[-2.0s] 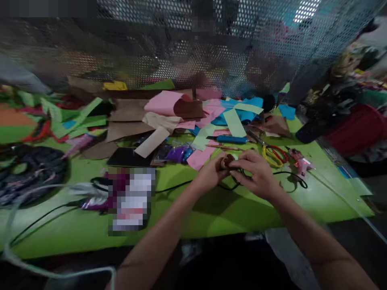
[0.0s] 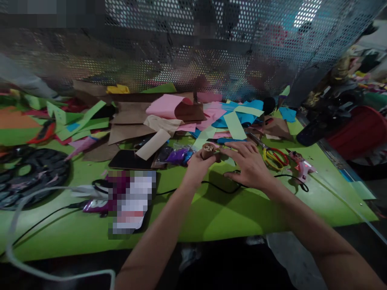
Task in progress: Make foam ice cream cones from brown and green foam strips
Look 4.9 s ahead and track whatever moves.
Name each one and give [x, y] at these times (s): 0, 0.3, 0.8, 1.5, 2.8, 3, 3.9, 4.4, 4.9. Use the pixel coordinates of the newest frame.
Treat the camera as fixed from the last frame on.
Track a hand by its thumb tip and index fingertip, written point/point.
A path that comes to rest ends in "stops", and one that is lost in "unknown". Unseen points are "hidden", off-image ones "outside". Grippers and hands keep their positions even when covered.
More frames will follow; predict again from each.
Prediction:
rolled brown foam cone: [209, 151] [213, 154] [218, 157] [227, 164] stops
folded light green foam strips: [236, 154] [238, 151] [241, 146] [237, 153] [228, 154] [228, 154] [226, 153] [227, 152] [230, 155]
left hand: [220, 156]/[218, 155] [226, 159]/[220, 160] [231, 162]/[222, 159] [231, 172]/[228, 162] [228, 168]/[229, 163] [227, 169]/[226, 165] [227, 159]/[229, 161] [231, 160]/[231, 154] [230, 163]/[229, 160]
right hand: [224, 171]/[220, 151] [230, 160]/[223, 157] [243, 148]/[241, 147] [235, 157]/[237, 153] [228, 162]/[230, 162] [231, 161]/[230, 163] [233, 161]/[227, 162] [236, 163]/[225, 163] [236, 157]/[229, 151]

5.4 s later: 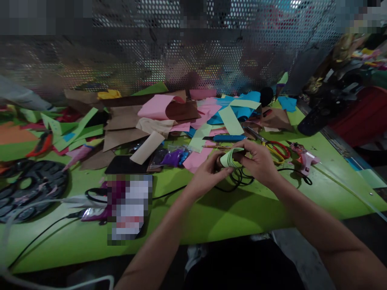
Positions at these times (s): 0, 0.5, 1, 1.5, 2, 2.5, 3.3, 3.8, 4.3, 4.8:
folded light green foam strips: [230, 158] [251, 158] [233, 179] [233, 179] [228, 184] [232, 180] [229, 181] [233, 178] [230, 178] [242, 162]
left hand: [233, 169]/[229, 155] [238, 174]/[229, 162] [229, 170]/[221, 166] [233, 167]/[220, 165] [223, 171]/[221, 165] [227, 168]/[218, 166] [224, 168]/[219, 165] [226, 163]/[219, 161] [224, 166]/[218, 163] [229, 164]/[226, 153]
right hand: [234, 154]/[230, 154] [252, 155]/[251, 150] [237, 178]/[232, 178] [237, 178]/[231, 178] [232, 180]/[228, 180] [238, 177]/[232, 175] [234, 179]/[230, 179] [238, 177]/[233, 175] [234, 177]/[229, 176] [248, 156]/[247, 153]

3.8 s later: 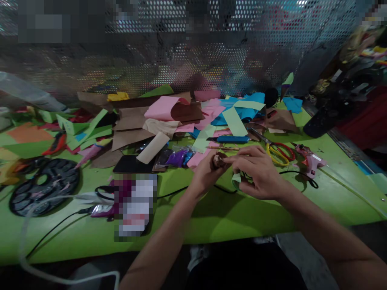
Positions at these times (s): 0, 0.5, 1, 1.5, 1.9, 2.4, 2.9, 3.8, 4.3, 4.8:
rolled brown foam cone: [218, 161] [220, 162] [224, 158] [227, 161] stops
folded light green foam strips: [236, 179] [234, 179] [246, 164] [241, 160] [237, 160] [236, 162] [234, 162] [234, 163] [235, 161] [234, 159]
left hand: [230, 164]/[222, 162] [228, 167]/[222, 163] [233, 165]/[230, 154] [234, 169]/[232, 155] [232, 170]/[231, 155] [232, 169]/[231, 154] [231, 173]/[234, 160] [232, 173]/[234, 163] [232, 164]/[236, 159] [234, 163]/[232, 154]
right hand: [242, 178]/[236, 177] [237, 178]/[232, 177] [252, 157]/[251, 155] [248, 152]/[247, 149] [247, 159]/[240, 156] [242, 157]/[242, 153] [237, 157]/[239, 155] [232, 158]/[239, 157] [232, 157]/[237, 159] [233, 159]/[232, 161]

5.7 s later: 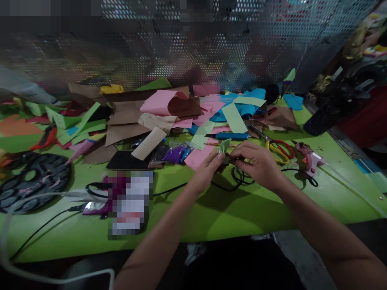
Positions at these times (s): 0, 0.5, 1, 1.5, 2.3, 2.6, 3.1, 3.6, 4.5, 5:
folded light green foam strips: [224, 147] [224, 148] [225, 149] [223, 148] [221, 152] [223, 154] [231, 164] [232, 167] [227, 160] [220, 151]
left hand: [226, 152]/[224, 162] [227, 152]/[227, 160] [231, 154]/[228, 155] [228, 151]/[226, 160] [227, 158]/[227, 153] [227, 161]/[226, 156] [229, 170]/[226, 162] [228, 173]/[227, 161] [225, 167]/[222, 154] [221, 158]/[221, 153]
right hand: [233, 158]/[229, 162] [233, 158]/[227, 161] [231, 161]/[230, 166] [230, 160]/[228, 164] [233, 160]/[229, 156] [234, 155]/[235, 155] [232, 158]/[230, 150] [234, 159]/[228, 162] [232, 160]/[232, 158] [232, 156]/[228, 154]

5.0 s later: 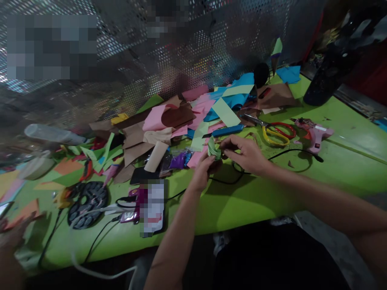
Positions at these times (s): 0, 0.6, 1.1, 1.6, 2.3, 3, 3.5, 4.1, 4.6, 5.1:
folded light green foam strips: [214, 149] [214, 151] [214, 154] [216, 164] [215, 162] [213, 155] [216, 153] [216, 153] stops
left hand: [216, 155]/[218, 149] [217, 157]/[218, 148] [216, 161]/[218, 150] [220, 172]/[219, 163] [220, 170]/[219, 161] [214, 163]/[218, 158] [212, 158]/[216, 155] [211, 155]/[215, 157] [214, 155]/[215, 159] [214, 155]/[217, 157]
right hand: [224, 151]/[220, 151] [223, 154]/[220, 157] [221, 157]/[220, 162] [223, 162]/[219, 168] [226, 159]/[215, 161] [222, 157]/[222, 163] [223, 157]/[222, 160] [225, 155]/[224, 161] [223, 159]/[225, 163] [224, 159]/[223, 164]

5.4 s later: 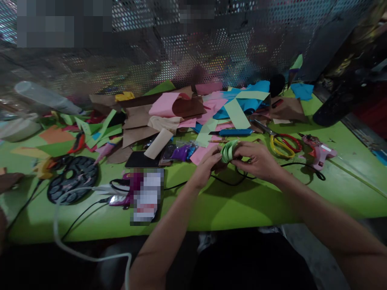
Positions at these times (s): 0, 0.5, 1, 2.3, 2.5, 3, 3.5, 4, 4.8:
folded light green foam strips: [229, 151] [229, 152] [227, 151] [233, 172] [233, 171] [227, 156] [225, 150] stops
left hand: [224, 154]/[224, 157] [227, 156]/[226, 157] [225, 157]/[226, 154] [228, 179]/[228, 161] [228, 178]/[229, 159] [228, 163]/[226, 154] [227, 158]/[224, 151] stops

